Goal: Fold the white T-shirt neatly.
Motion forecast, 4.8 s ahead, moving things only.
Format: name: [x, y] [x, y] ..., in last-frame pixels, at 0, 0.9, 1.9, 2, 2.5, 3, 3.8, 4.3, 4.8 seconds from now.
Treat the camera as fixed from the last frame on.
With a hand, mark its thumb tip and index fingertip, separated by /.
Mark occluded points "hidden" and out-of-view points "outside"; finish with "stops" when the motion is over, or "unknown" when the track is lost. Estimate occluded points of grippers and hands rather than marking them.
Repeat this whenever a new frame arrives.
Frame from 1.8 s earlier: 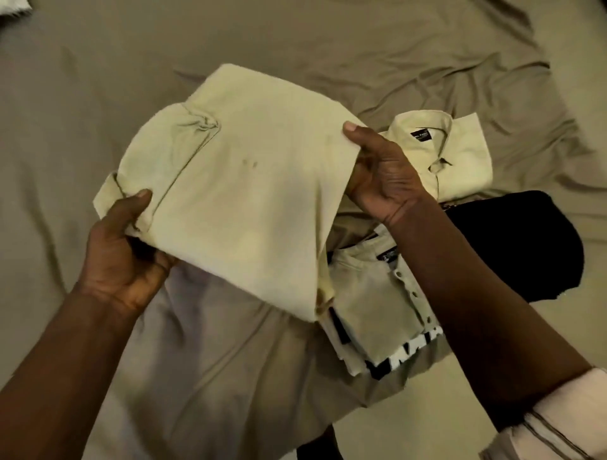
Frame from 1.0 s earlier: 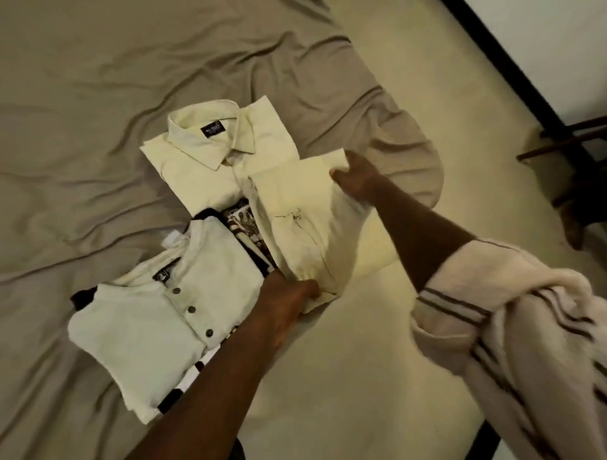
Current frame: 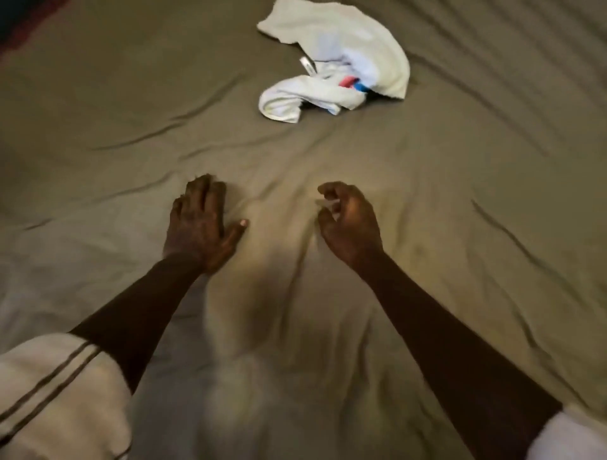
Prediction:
white T-shirt with mountain print: [337, 62] [313, 50] [477, 297] [550, 348] [487, 235] [324, 308] [457, 261] [513, 268] outside
left hand: [244, 223]/[220, 190] [235, 42]/outside unknown

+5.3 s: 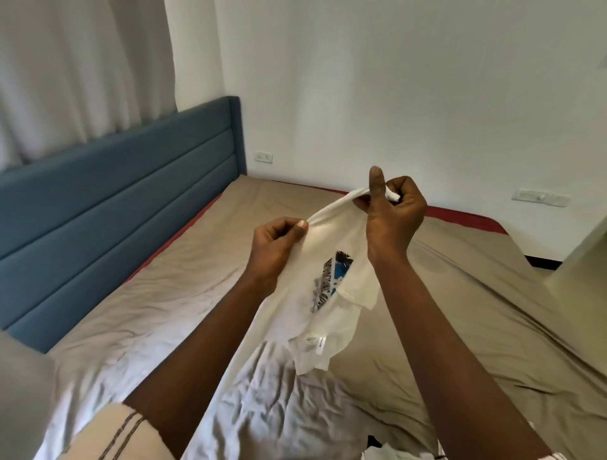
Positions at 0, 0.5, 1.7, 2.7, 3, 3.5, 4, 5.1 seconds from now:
white T-shirt with mountain print: [318, 285] [310, 301] [265, 206] [259, 366] [262, 355] [272, 345] [273, 344] [266, 350]
left hand: [304, 225]/[307, 229] [284, 293]/[274, 293] [214, 182]/[206, 177] [115, 434]/[131, 428] [139, 403]/[144, 403] [178, 352]/[179, 351] [185, 342]/[187, 334] [220, 281]/[221, 284]
right hand: [376, 170]/[384, 198] [368, 211]/[382, 225] [387, 148]/[380, 152] outside [319, 432]/[322, 436] [321, 370]/[319, 369] [314, 361]/[319, 358] [326, 296]/[325, 296]

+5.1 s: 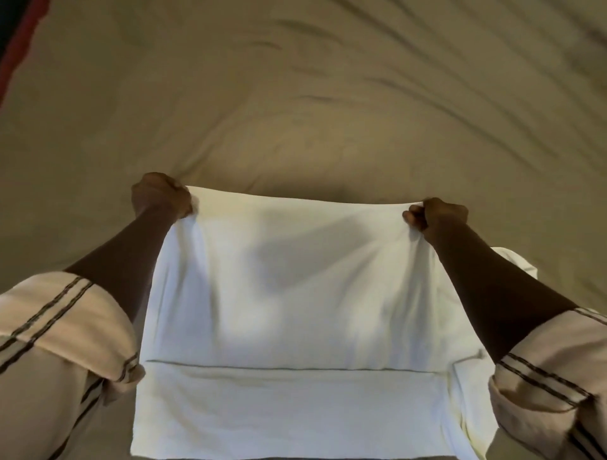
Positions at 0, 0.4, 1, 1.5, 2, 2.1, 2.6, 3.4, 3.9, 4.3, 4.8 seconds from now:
white T-shirt with mountain print: [313, 327] [319, 340] [333, 364] [350, 364] [317, 361] [317, 361] [317, 361] [371, 356] [400, 363] [403, 363] [418, 359]
left hand: [179, 190]/[183, 193] [149, 232]/[140, 239] [163, 361]/[158, 363] [153, 273]/[145, 280] [264, 320]/[239, 289] [266, 320]/[242, 289] [297, 342]/[287, 313] outside/[473, 422] [494, 448]/[489, 427] [506, 431]/[493, 419] [575, 436]/[567, 408]

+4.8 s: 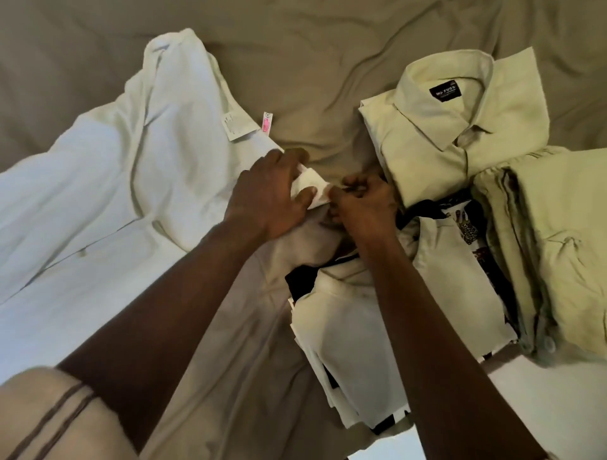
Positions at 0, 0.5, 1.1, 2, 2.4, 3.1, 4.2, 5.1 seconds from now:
white T-shirt with mountain print: [119, 218] [126, 191] [103, 240] [81, 257] [77, 254] [122, 256] [84, 267] [64, 263]
left hand: [314, 188]/[307, 165] [323, 172]/[321, 165] [252, 208]/[226, 188] [146, 116]/[142, 90] [128, 109]/[123, 101] [126, 108]/[116, 117] outside outside
right hand: [324, 179]/[340, 182] [323, 171]/[326, 175] [314, 155]/[314, 145] [193, 31]/[193, 44] [206, 44]/[209, 53] [199, 18]/[238, 38] outside outside

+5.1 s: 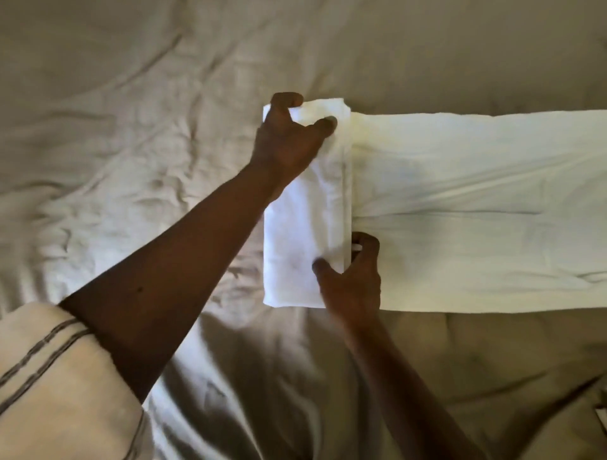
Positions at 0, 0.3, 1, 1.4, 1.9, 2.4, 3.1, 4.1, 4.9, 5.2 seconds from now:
white T-shirt with mountain print: [427, 211] [448, 210] [500, 221] [593, 225] [559, 216] outside outside outside hidden outside
left hand: [333, 120]/[303, 101] [282, 134]/[261, 127] [331, 140]/[327, 128] [525, 142]/[511, 141] [442, 205]/[394, 191] outside outside/[561, 204] outside outside outside
right hand: [319, 253]/[346, 238] [335, 252]/[346, 247] [301, 261]/[331, 200] [504, 280]/[492, 262] [515, 268]/[538, 231] outside outside outside unknown

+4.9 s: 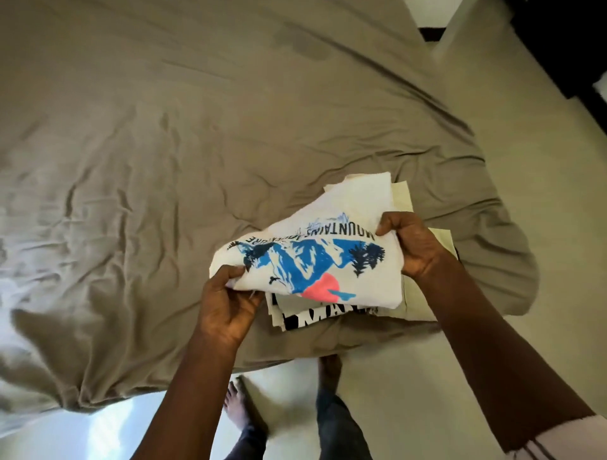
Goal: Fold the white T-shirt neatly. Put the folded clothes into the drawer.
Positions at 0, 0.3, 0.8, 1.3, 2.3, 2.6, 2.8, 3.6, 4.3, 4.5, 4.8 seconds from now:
white T-shirt with mountain print: [318, 251] [310, 275] [311, 281] stops
left hand: [247, 276]/[252, 253] [279, 314]/[275, 304] [267, 339]/[232, 324] outside unknown
right hand: [379, 237]/[350, 221] [353, 279]/[360, 256] [356, 284]/[350, 243] outside outside outside outside outside outside outside outside

